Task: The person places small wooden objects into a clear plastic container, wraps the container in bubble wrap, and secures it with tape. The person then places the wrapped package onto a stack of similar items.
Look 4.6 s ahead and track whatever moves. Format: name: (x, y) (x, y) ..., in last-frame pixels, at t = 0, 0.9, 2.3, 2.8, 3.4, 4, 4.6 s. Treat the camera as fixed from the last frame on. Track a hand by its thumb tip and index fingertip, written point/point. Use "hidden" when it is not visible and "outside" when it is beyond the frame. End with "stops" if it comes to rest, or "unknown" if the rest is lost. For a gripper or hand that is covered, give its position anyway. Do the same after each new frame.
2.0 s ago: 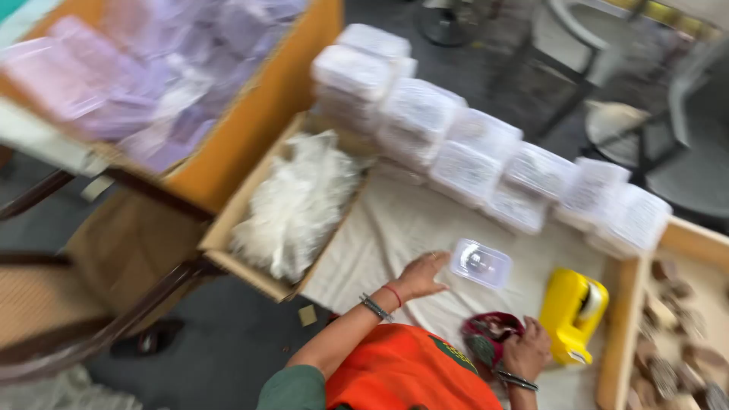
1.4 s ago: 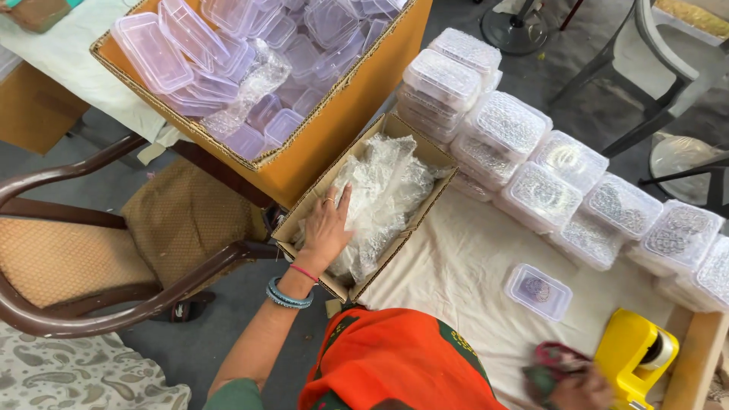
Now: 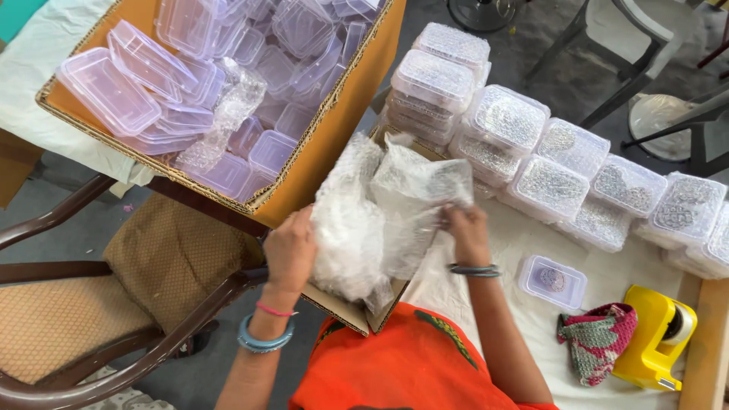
bubble wrap sheet: hidden hidden hidden hidden hidden (364, 260) (434, 261)
bunch of crumpled bubble wrap: (370, 222) (363, 228) (377, 225) (375, 217) (372, 217) (384, 205) (380, 215)
left hand: (311, 223)/(312, 207) (327, 196)/(341, 189) (364, 224)/(334, 172) (356, 217)/(354, 196) (365, 198)/(367, 184) (387, 243)/(366, 189) (367, 204)/(362, 191)
right hand: (447, 207)/(442, 208) (401, 232)/(399, 228) (430, 186)/(427, 181) (412, 246)/(408, 245) (381, 243)/(389, 231) (369, 289)/(371, 286) (490, 277)/(486, 269)

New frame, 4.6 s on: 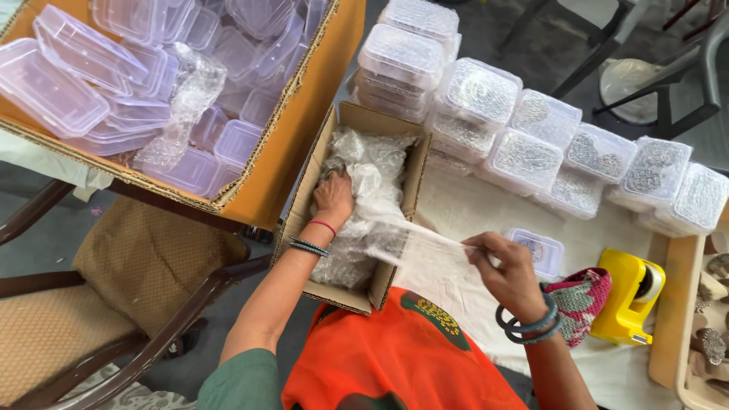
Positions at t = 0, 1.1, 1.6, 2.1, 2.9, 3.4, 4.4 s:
bubble wrap sheet: (416, 241) (658, 338) (567, 290) (551, 274) (530, 268) (540, 286) (532, 253)
bunch of crumpled bubble wrap: (362, 199) (345, 200) (342, 206) stops
left hand: (348, 190)/(342, 177) (352, 212)/(336, 186) (572, 282)/(546, 227) (531, 245)/(536, 251) (542, 221)/(539, 232) (521, 206)/(521, 180) (502, 196)/(498, 198)
right hand: (471, 253)/(468, 245) (612, 261)/(611, 256) (587, 234)/(584, 228) (628, 249)/(620, 244) (541, 281)/(558, 257) (591, 244)/(578, 252) (590, 281)/(586, 274)

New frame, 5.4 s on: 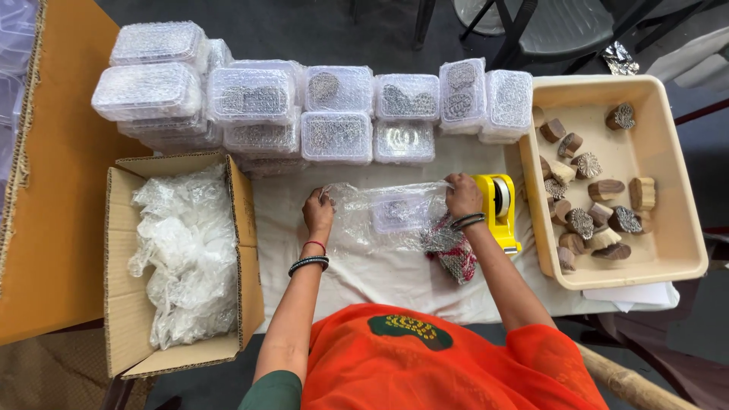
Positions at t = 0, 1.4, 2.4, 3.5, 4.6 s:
bubble wrap sheet: (387, 216) (383, 208) (394, 207) (392, 201) (398, 203)
left hand: (326, 192)/(329, 190) (397, 228)/(400, 197) (396, 231)/(401, 200) (387, 237)/(377, 197) (383, 221)/(378, 175)
right hand: (448, 187)/(447, 180) (407, 183)/(409, 174) (426, 198)/(430, 188) (403, 212)/(412, 181) (414, 231)/(422, 179)

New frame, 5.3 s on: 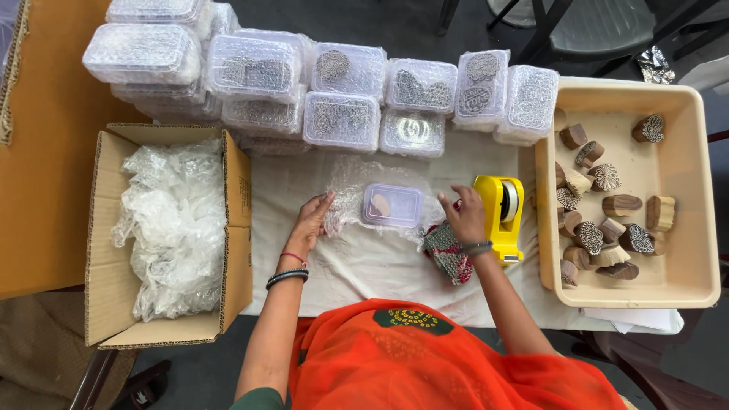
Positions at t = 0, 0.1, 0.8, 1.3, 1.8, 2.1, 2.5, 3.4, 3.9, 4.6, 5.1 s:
bubble wrap sheet: (382, 199) (381, 200) (375, 197) (386, 205) (383, 203) (377, 203) (385, 205) (387, 205) (390, 207) (379, 211) (366, 210)
left hand: (331, 193)/(336, 200) (326, 202)/(328, 202) (376, 236)/(374, 211) (366, 204)/(362, 202) (380, 228)/(381, 211) (380, 225)/(381, 211) (382, 223)/(383, 188) (380, 220)/(385, 184) (379, 226)/(385, 198) (362, 233)/(368, 209) (315, 230)/(310, 229)
right hand: (441, 198)/(451, 192) (428, 225)/(440, 208) (408, 219)/(411, 217) (408, 218)/(412, 215) (419, 205)/(426, 198) (393, 187)/(393, 169) (400, 206)/(390, 194) (427, 208)/(420, 201) (398, 230)/(402, 193) (398, 221)/(400, 203) (395, 221)/(396, 203)

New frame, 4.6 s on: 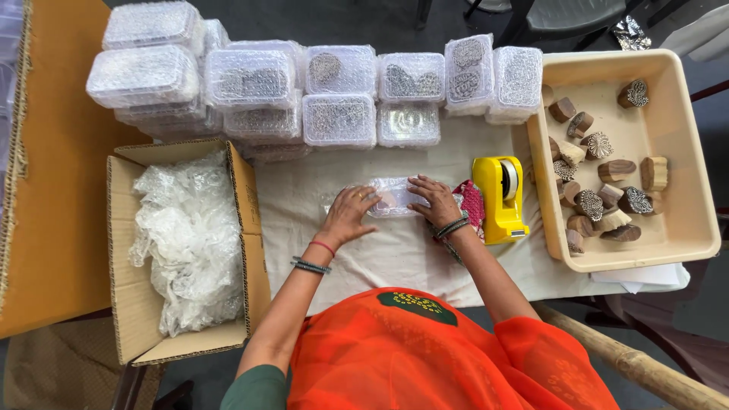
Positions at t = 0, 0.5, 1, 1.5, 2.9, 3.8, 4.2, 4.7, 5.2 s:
strip of clear tape: hidden hidden hidden hidden hidden hidden hidden (516, 204) (516, 245)
left hand: (375, 221)/(379, 197) (329, 224)/(324, 223) (387, 223)/(391, 193) (385, 219)/(387, 197) (387, 218)/(389, 197) (384, 211)/(384, 201) (387, 215)/(387, 178) (388, 213)/(387, 193) (390, 213)/(389, 192)
right hand: (409, 207)/(408, 189) (406, 207)/(405, 189) (407, 209)/(406, 190) (449, 218)/(457, 202) (418, 201)/(422, 199) (444, 196)/(448, 198) (515, 219)/(514, 220) (526, 217)/(531, 219) (520, 256)/(519, 258)

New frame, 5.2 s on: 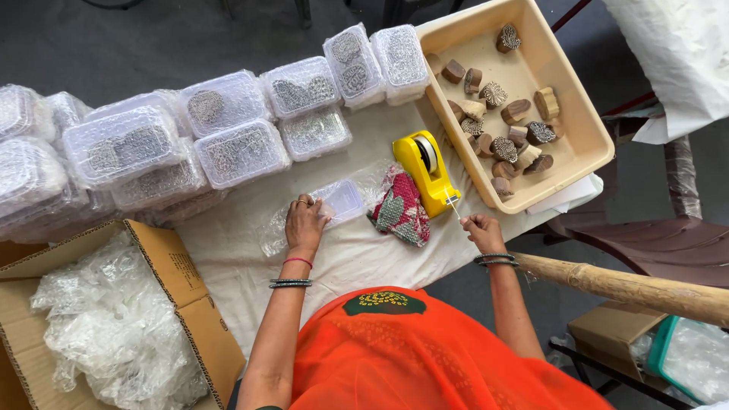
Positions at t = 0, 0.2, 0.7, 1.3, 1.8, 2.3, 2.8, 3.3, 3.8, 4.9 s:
strip of clear tape: (456, 211) (456, 214) (387, 233) (330, 216) (331, 215) hidden hidden hidden hidden (355, 239)
left hand: (329, 220)/(322, 200) (329, 220)/(322, 201) (330, 219)/(324, 202) (327, 220)/(324, 205) (328, 221)/(325, 204) (329, 221)/(324, 204) (328, 221)/(323, 203) (325, 222)/(323, 203) (324, 218)/(321, 200) (341, 235)/(346, 236)
right hand: (462, 219)/(462, 222) (456, 215)/(456, 218) (390, 233)/(392, 231) (335, 220)/(334, 218) (340, 225)/(340, 222) (352, 209)/(346, 205) (369, 217)/(360, 202) (351, 240)/(347, 226) (373, 239)/(369, 224) (363, 234)/(348, 218)

